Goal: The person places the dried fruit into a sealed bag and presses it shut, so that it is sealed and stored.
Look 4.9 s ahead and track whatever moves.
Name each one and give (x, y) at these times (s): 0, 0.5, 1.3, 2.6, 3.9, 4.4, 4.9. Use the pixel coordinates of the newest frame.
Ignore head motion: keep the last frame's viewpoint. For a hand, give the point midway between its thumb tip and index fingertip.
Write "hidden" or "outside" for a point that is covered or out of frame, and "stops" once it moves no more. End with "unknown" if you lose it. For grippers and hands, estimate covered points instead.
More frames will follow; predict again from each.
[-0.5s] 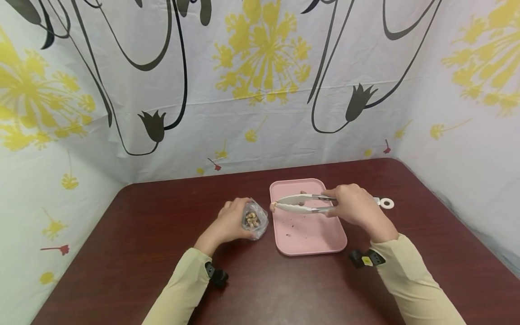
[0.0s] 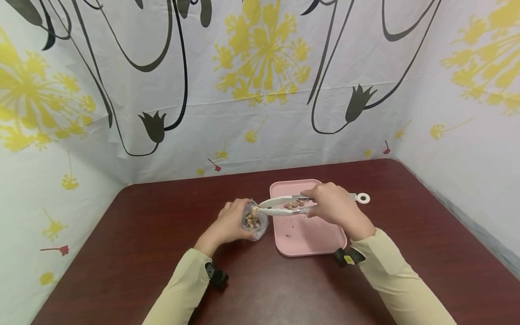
white and steel kitchen tongs: (311, 203) (303, 203) (315, 202) (353, 199) stops
right hand: (309, 208) (303, 211) (312, 204) (348, 201) stops

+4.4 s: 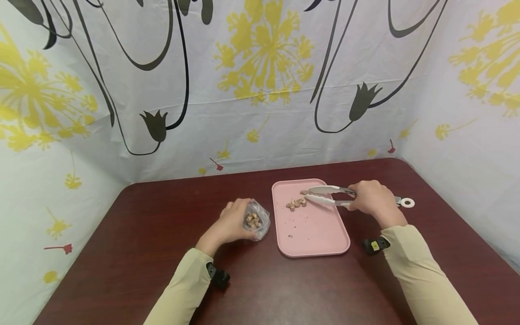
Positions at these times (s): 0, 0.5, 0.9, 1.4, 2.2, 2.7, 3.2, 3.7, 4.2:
white and steel kitchen tongs: (354, 199) (356, 198) (355, 199) (355, 200) (343, 199) (328, 203) (311, 208) (312, 208) (319, 209)
brown dried nut piece: (304, 192) (305, 190) (304, 191) (304, 192) (286, 193) (268, 201) (252, 211) hidden hidden
right hand: (353, 199) (353, 200) (352, 200) (352, 201) (339, 200) (324, 204) (307, 209) (308, 209) (314, 210)

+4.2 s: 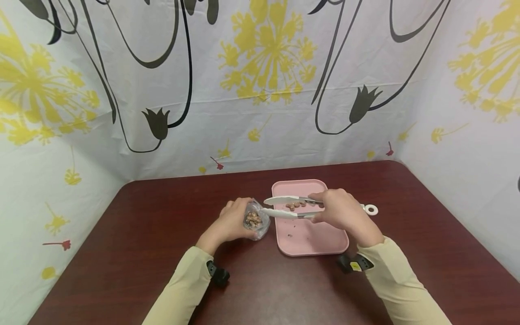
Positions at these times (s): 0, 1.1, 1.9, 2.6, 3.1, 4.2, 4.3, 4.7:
white and steel kitchen tongs: (319, 209) (344, 211) (354, 209) (353, 208) (354, 207) (334, 208) (330, 208) (313, 210)
brown dried nut piece: (302, 204) (302, 204) (302, 204) (302, 204) (301, 199) (274, 200) (271, 201) (256, 208)
right hand: (314, 209) (339, 210) (351, 211) (350, 210) (350, 208) (329, 208) (325, 209) (311, 213)

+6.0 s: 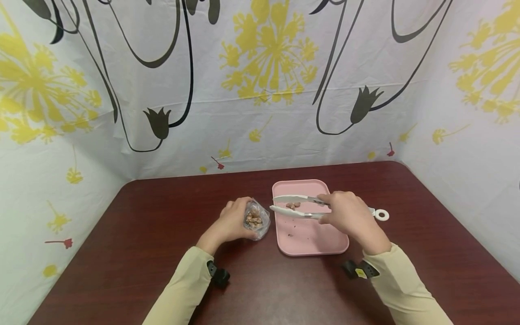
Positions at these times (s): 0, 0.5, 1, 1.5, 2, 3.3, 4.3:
white and steel kitchen tongs: (327, 209) (338, 209) (349, 212) (351, 211) (347, 208) (345, 205) (325, 212)
brown dried nut piece: (297, 205) (297, 205) (297, 205) (297, 205) (295, 205) (290, 199) (264, 210)
right hand: (323, 210) (334, 208) (345, 211) (348, 213) (343, 209) (341, 206) (321, 217)

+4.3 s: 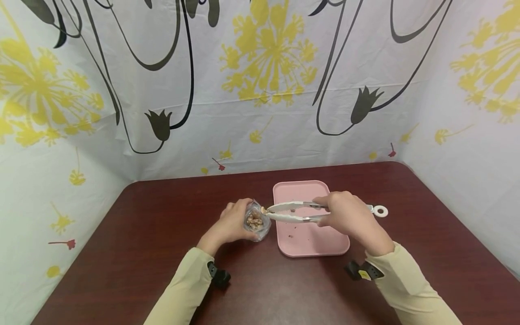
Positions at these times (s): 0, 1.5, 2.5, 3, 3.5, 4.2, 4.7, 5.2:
white and steel kitchen tongs: (325, 212) (322, 211) (338, 207) (341, 210) (342, 210) (340, 210) (339, 210) (334, 206)
brown dried nut piece: (292, 209) (292, 209) (292, 209) (292, 209) (292, 209) (289, 207) (287, 207) (279, 203)
right hand: (321, 217) (318, 214) (335, 208) (339, 211) (340, 212) (338, 212) (337, 210) (331, 209)

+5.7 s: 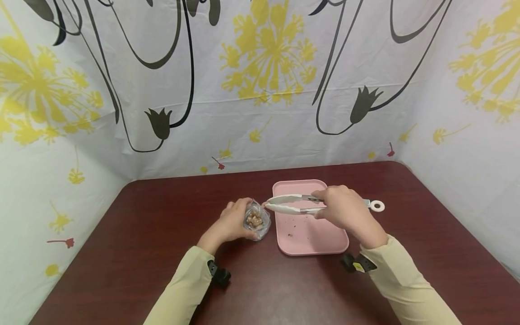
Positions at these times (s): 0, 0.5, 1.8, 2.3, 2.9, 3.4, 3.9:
white and steel kitchen tongs: (323, 205) (306, 205) (312, 204) (322, 206) (339, 209) (355, 208) (367, 210)
brown dried nut piece: (265, 205) (252, 212) hidden hidden hidden hidden hidden
right hand: (319, 210) (303, 211) (310, 207) (321, 210) (336, 208) (351, 209) (365, 211)

